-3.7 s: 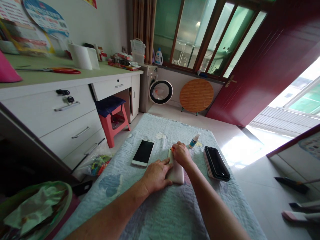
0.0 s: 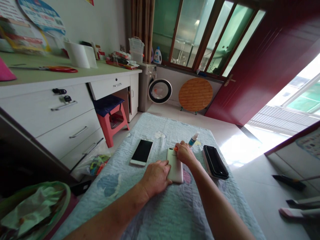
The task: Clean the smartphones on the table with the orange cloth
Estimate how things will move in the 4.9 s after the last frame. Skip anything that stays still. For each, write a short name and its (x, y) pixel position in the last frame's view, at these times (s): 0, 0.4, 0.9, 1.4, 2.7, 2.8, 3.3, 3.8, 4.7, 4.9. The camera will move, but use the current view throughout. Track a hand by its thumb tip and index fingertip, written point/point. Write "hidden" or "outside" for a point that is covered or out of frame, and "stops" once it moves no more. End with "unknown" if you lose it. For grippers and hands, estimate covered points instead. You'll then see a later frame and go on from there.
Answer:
orange cloth: (176, 150) (181, 151) (181, 167) (177, 178) (177, 153) (176, 152) (173, 155) (170, 150) (172, 150) (177, 151)
right hand: (177, 149)/(176, 150) (183, 151)/(181, 154) (184, 169)/(183, 173) (179, 177)/(179, 185) (177, 154)/(175, 157) (177, 155)/(174, 156) (172, 160)/(171, 162) (169, 155)/(167, 153) (173, 154)/(171, 152) (178, 155)/(177, 155)

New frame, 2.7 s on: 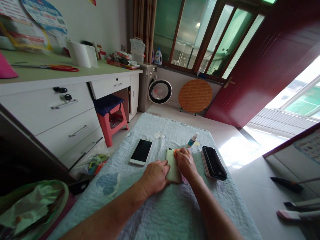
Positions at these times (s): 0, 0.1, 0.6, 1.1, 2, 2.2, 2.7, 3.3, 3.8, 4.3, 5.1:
orange cloth: (176, 153) (175, 152) (172, 155) (169, 150) (171, 150) (176, 151) (170, 150) (171, 153) (170, 149) (166, 149) (169, 150)
right hand: (176, 154)/(175, 157) (176, 155)/(173, 156) (172, 160)/(170, 162) (168, 155)/(167, 153) (172, 154)/(170, 152) (177, 155)/(176, 155) (171, 155)/(169, 152) (172, 156)/(170, 157) (170, 152)/(168, 153) (168, 154)/(163, 153) (170, 154)/(166, 153)

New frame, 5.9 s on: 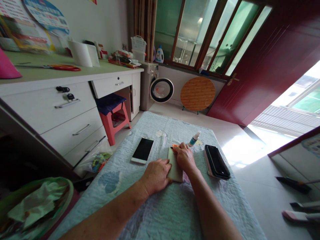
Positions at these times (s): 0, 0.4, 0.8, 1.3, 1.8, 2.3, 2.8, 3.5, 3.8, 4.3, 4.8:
orange cloth: (175, 147) (171, 151) (170, 146) (180, 148) (177, 147) (173, 148) (166, 156) (169, 149) (168, 153) (169, 146) (182, 150)
left hand: (171, 180)/(171, 171) (174, 180)/(173, 170) (172, 179)/(171, 171) (170, 180)/(170, 172) (170, 181)/(171, 171) (171, 180)/(171, 171) (173, 180)/(174, 166) (173, 181)/(172, 170) (174, 181)/(173, 168) (173, 181)/(172, 171) (171, 180)/(170, 172)
right hand: (175, 150)/(173, 151) (171, 155)/(170, 157) (171, 150)/(169, 149) (180, 148)/(179, 150) (179, 151)/(175, 150) (174, 153)/(169, 152) (169, 158)/(164, 158) (170, 151)/(166, 149) (168, 159)/(165, 157) (170, 148)/(169, 150) (183, 152)/(180, 154)

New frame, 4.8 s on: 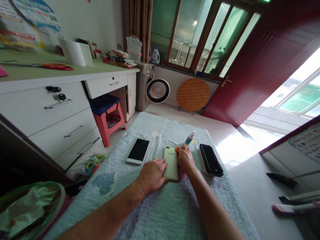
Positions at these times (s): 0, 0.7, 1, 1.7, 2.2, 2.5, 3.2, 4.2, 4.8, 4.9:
orange cloth: (178, 149) (169, 172) (172, 159) (166, 166) (171, 164) (164, 169) (164, 179) (180, 176) (178, 153) (177, 151)
left hand: (166, 179)/(166, 171) (169, 176)/(168, 170) (167, 180)/(167, 170) (167, 178)/(169, 160) (165, 180)/(171, 163) (162, 185)/(169, 163) (159, 171)/(169, 163) (166, 182)/(169, 164) stops
right hand: (178, 151)/(176, 153) (173, 180)/(168, 179) (173, 160)/(171, 164) (165, 173)/(163, 172) (171, 168)/(168, 169) (163, 174)/(161, 175) (166, 178)/(165, 179) (182, 179)/(179, 179) (179, 151)/(177, 154) (179, 149)/(176, 152)

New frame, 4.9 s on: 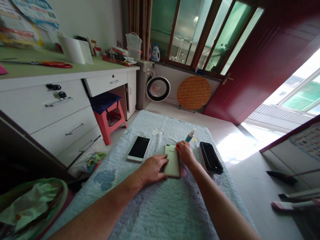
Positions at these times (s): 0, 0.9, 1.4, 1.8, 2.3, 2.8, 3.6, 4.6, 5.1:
orange cloth: (178, 149) (171, 158) (169, 155) (172, 170) (186, 167) (187, 161) (192, 165) stops
left hand: (166, 178)/(170, 164) (167, 179)/(172, 162) (168, 178)/(171, 164) (166, 177)/(167, 166) (167, 179)/(167, 158) (166, 178)/(167, 158) (166, 162)/(168, 155) (170, 157)/(173, 156) (166, 156)/(164, 150)
right hand: (179, 147)/(177, 150) (173, 159)/(170, 162) (171, 157)/(167, 159) (176, 172)/(170, 175) (190, 168)/(184, 162) (187, 163)/(184, 161) (178, 167)/(176, 162) (174, 170)/(169, 161) (163, 176)/(164, 165)

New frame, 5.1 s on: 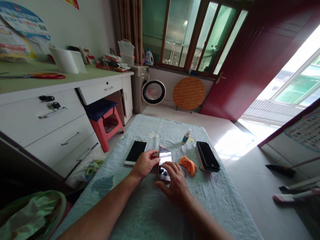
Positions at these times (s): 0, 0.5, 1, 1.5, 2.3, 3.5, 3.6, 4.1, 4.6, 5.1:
orange cloth: (189, 165) (189, 165) (189, 165) (189, 165) (189, 165) (186, 161) (186, 161) (179, 166) stops
smartphone with pale gold back: (166, 163) (168, 164) (170, 165) (170, 165) (209, 152) stops
white smartphone with black screen: (136, 153) (136, 153) (136, 153) (136, 153) (136, 153) (138, 151) (138, 152) (138, 152) (141, 152) (157, 159)
left hand: (163, 158)/(161, 153) (162, 160)/(162, 158) (162, 159)/(163, 156) (158, 155)/(159, 150) (158, 155)/(159, 151) (145, 153)/(137, 143) (144, 154)/(137, 143) (142, 154)/(135, 141) (145, 155)/(138, 136) (158, 164)/(154, 144)
right hand: (161, 178)/(161, 167) (167, 170)/(171, 161) (169, 176)/(173, 158) (171, 176)/(174, 157) (206, 156)/(214, 150) (188, 164)/(187, 155) (188, 165)/(186, 157) (182, 165)/(178, 164) (178, 167)/(179, 157) (181, 168)/(177, 159)

